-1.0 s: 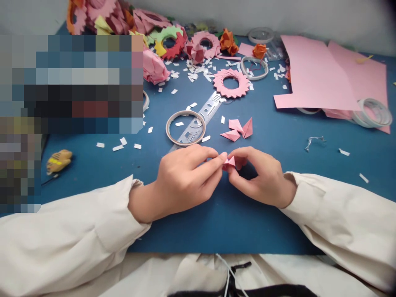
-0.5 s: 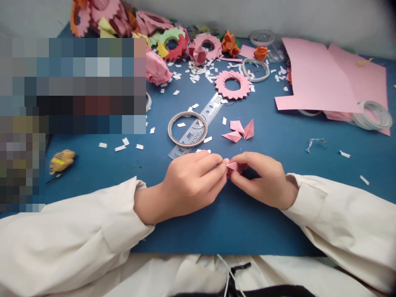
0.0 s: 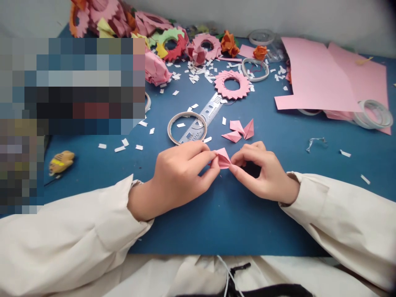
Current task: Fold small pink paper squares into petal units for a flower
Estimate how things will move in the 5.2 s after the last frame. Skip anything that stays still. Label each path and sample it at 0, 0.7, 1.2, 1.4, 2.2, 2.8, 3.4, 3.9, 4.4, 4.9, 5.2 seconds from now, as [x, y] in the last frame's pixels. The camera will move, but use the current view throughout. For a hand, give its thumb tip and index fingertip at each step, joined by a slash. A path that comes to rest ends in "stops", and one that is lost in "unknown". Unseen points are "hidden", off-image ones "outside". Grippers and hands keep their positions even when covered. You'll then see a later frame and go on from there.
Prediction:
folded pink paper petal: [223, 159] [224, 162] [225, 168] [224, 166] [229, 163] stops
thin roll of double-sided tape: [187, 130] [187, 130] [187, 130] [187, 130] [214, 144] [225, 150] [223, 148] [217, 142] [220, 148] [215, 155] [216, 155]
small white tape scrap: hidden hidden hidden hidden hidden [236, 173] [253, 144] [266, 121] stops
left hand: [214, 160]/[213, 160] [216, 162]/[223, 159] [217, 164]/[212, 172] [213, 158]/[212, 156] [222, 168]/[222, 171] [229, 180]/[229, 176] [227, 175]/[230, 171] [224, 167]/[223, 166] [222, 170]/[226, 168] [224, 172]/[227, 171] [227, 169]/[225, 172]
right hand: [230, 168]/[232, 168] [229, 166]/[233, 171] [228, 168]/[221, 162] [228, 166]/[226, 161] [237, 165]/[235, 133] [236, 175]/[232, 174] [238, 171]/[233, 175] [280, 123]/[261, 138] [234, 175]/[226, 156] [233, 174]/[230, 169] [236, 174]/[232, 173]

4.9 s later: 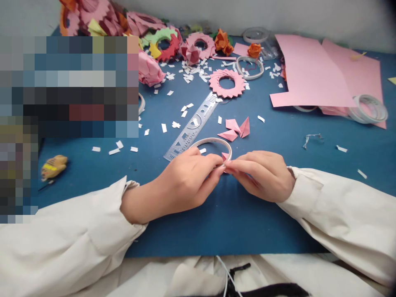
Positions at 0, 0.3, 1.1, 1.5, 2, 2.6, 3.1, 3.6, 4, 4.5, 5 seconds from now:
thin roll of double-sided tape: [210, 154] [210, 154] [220, 167] [222, 172] [223, 170] [186, 122] stops
left hand: [220, 171]/[224, 170] [222, 168]/[222, 171] [229, 182]/[225, 192] [229, 189]/[229, 196] [228, 187]/[226, 197] [196, 135]/[190, 138] [216, 168]/[224, 174] [216, 161]/[212, 179] [215, 161]/[212, 178] [197, 142]/[196, 155] [198, 143]/[205, 140]
right hand: [229, 173]/[225, 168] [232, 173]/[228, 172] [242, 186]/[242, 194] [241, 190]/[244, 199] [241, 190]/[244, 200] [234, 195]/[223, 174] [233, 195]/[221, 170] [231, 192]/[220, 170] [231, 188]/[218, 168] [230, 184]/[220, 161] [223, 185]/[221, 161]

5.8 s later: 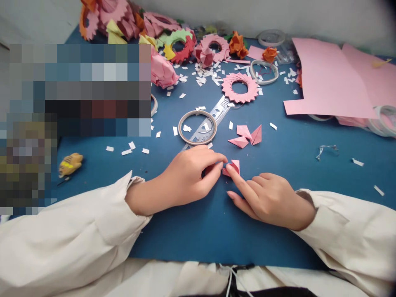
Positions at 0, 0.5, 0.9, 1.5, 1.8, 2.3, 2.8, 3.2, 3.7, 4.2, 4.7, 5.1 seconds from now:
folded pink paper petal: [232, 168] [232, 170] [231, 170] [232, 170] [229, 166] [231, 161] [229, 165] [229, 165] [227, 162] stops
left hand: [220, 165]/[227, 164] [226, 164]/[226, 167] [222, 164]/[225, 166] [219, 168]/[226, 168] [219, 164]/[223, 165] [221, 158]/[230, 153] [220, 159]/[232, 158] [223, 159]/[235, 163] [213, 148]/[225, 150] [219, 159]/[217, 167] [218, 160]/[214, 167] [218, 161]/[214, 169]
right hand: [231, 194]/[229, 170] [231, 194]/[226, 171] [230, 194]/[225, 171] [230, 194]/[226, 171] [233, 188]/[223, 168] [234, 184]/[223, 162] stops

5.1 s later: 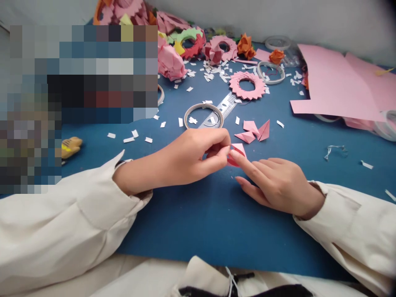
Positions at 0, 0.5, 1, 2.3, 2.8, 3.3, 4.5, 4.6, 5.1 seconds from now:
folded pink paper petal: [237, 154] [234, 151] [239, 158] [237, 157] [238, 159] [239, 159] [239, 164] [241, 166] [243, 167]
left hand: [225, 151]/[221, 159] [225, 149]/[221, 156] [228, 158]/[224, 164] [224, 155]/[220, 162] [224, 157]/[220, 164] [224, 158]/[222, 163] [228, 161]/[225, 169] [229, 165]/[228, 172] [232, 163]/[230, 174]

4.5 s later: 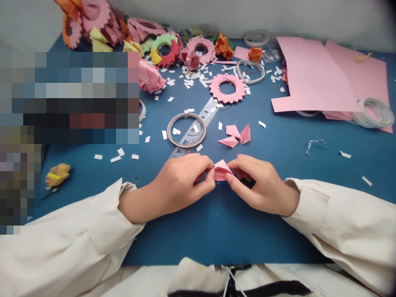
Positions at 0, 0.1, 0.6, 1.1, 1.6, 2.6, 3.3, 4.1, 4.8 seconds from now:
folded pink paper petal: [222, 171] [223, 173] [225, 174] [225, 177] [224, 179] [221, 175] [223, 176] [220, 183] [219, 184]
thin roll of double-sided tape: [186, 130] [186, 130] [186, 130] [186, 130] [186, 130] [186, 130] [186, 130] [186, 130] [205, 149]
left hand: [210, 171]/[209, 178] [212, 174]/[212, 181] [213, 174]/[213, 183] [216, 180]/[216, 185] [217, 180]/[208, 189] [214, 177]/[205, 186] [215, 179]/[205, 186] [213, 173]/[204, 176] [215, 165]/[208, 170]
right hand: [228, 177]/[226, 174] [229, 176]/[228, 178] [231, 176]/[231, 179] [230, 178]/[231, 182] [230, 181]/[230, 185] [226, 179]/[227, 182] [228, 177]/[229, 182] [226, 176]/[226, 176] [226, 175]/[217, 148]

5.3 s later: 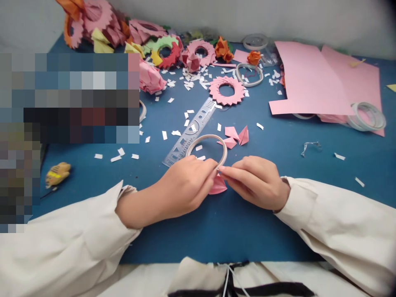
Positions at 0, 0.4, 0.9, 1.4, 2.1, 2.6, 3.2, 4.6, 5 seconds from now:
thin roll of double-sided tape: [207, 154] [212, 173] [189, 139] stops
left hand: [214, 174]/[212, 183] [221, 195]/[219, 201] [197, 150]/[196, 162] [210, 167]/[216, 178] [212, 170]/[217, 183] [209, 169]/[218, 183] [211, 168]/[217, 181] [217, 172]/[212, 182] [215, 167]/[212, 181]
right hand: [226, 178]/[219, 172] [233, 195]/[234, 201] [235, 204]/[235, 204] [231, 197]/[214, 162] [234, 193]/[211, 165] [236, 188]/[210, 166] [237, 186]/[211, 161] [229, 207]/[217, 181] [232, 206]/[220, 180]

